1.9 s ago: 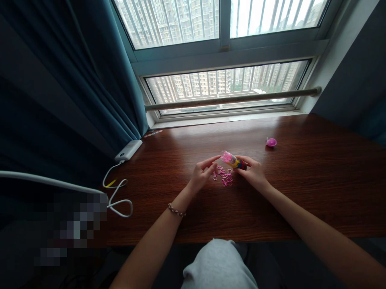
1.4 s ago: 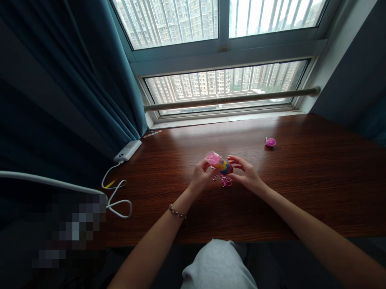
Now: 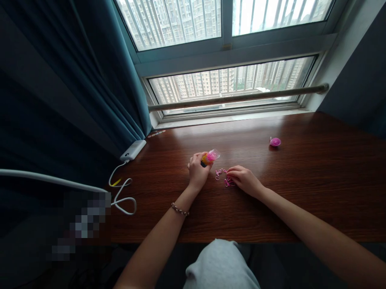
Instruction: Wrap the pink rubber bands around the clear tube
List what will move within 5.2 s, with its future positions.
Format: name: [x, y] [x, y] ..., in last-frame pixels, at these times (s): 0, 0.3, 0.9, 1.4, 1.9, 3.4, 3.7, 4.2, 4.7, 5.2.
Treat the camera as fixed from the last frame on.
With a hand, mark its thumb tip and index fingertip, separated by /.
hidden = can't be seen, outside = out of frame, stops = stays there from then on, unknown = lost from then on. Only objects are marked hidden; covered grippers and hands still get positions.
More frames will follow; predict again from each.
clear tube of colored rubber bands: [209, 158] [213, 161] [215, 162] [221, 166] [222, 165] [219, 165] [223, 166] [219, 163] [230, 164] [237, 153]
left hand: [211, 163]/[209, 154] [216, 166]/[214, 156] [216, 168]/[216, 158] [222, 172]/[224, 162] [223, 171]/[223, 161] [219, 170]/[220, 160] [223, 173]/[225, 163] [223, 168]/[221, 158] [227, 172]/[225, 157] [221, 175]/[222, 175]
right hand: [231, 176]/[226, 177] [232, 176]/[228, 179] [235, 168]/[233, 169] [235, 168]/[235, 168] [234, 168]/[240, 163] [237, 167]/[235, 166] [236, 167]/[234, 169] [238, 170]/[229, 162] [233, 171]/[232, 158] [238, 165]/[240, 153]

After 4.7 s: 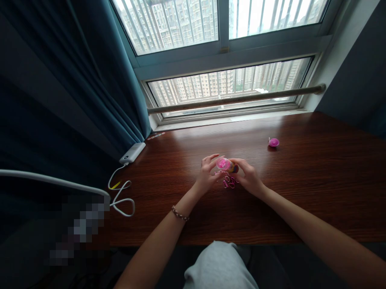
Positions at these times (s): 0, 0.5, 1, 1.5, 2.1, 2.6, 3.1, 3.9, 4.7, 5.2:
clear tube of colored rubber bands: [227, 165] [234, 154] [235, 160] [230, 166] [232, 163] [230, 162] [209, 159] [218, 168] stops
pink rubber band: hidden [218, 175] [214, 161] [219, 164] [222, 161] hidden hidden hidden hidden hidden
left hand: [225, 173]/[223, 158] [220, 176]/[220, 176] [214, 163]/[214, 165] [218, 165]/[219, 165] [218, 166]/[221, 165] [218, 166]/[215, 156] [214, 164]/[211, 155] [219, 173]/[220, 163] [224, 173]/[222, 162] [225, 173]/[222, 161]
right hand: [231, 173]/[230, 159] [236, 166]/[237, 154] [238, 167]/[236, 156] [235, 171]/[230, 161] [236, 169]/[232, 159] [234, 170]/[231, 159] [231, 176]/[232, 173] [233, 170]/[233, 173] [234, 176]/[237, 166] [237, 174]/[240, 160]

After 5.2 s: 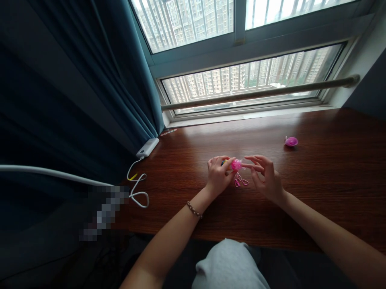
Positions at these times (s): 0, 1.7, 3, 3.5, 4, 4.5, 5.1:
clear tube of colored rubber bands: [232, 165] [251, 160] [255, 155] [251, 157] [245, 166] stops
bunch of pink rubber bands: [241, 181] [241, 181] [241, 180] [230, 166] [234, 165] [241, 166] hidden
right hand: [251, 173]/[254, 158] [247, 167]/[249, 159] [250, 164]/[255, 155] [250, 166]/[251, 155] [248, 170]/[243, 159] stops

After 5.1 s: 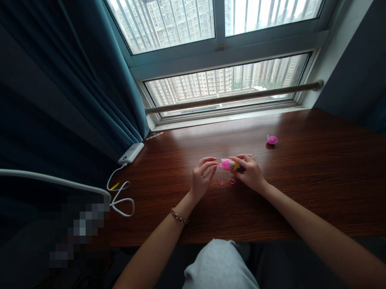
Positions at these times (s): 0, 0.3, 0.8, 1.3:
clear tube of colored rubber bands: [232, 165] [226, 168] [200, 158] [205, 160]
pink rubber band: hidden hidden [225, 169] [230, 178]
left hand: [216, 168]/[218, 165] [225, 174]/[221, 162] [206, 161]/[199, 154] [209, 163]/[206, 155]
right hand: [234, 169]/[230, 158] [229, 175]/[228, 160] [230, 174]/[224, 172] [232, 179]/[232, 178]

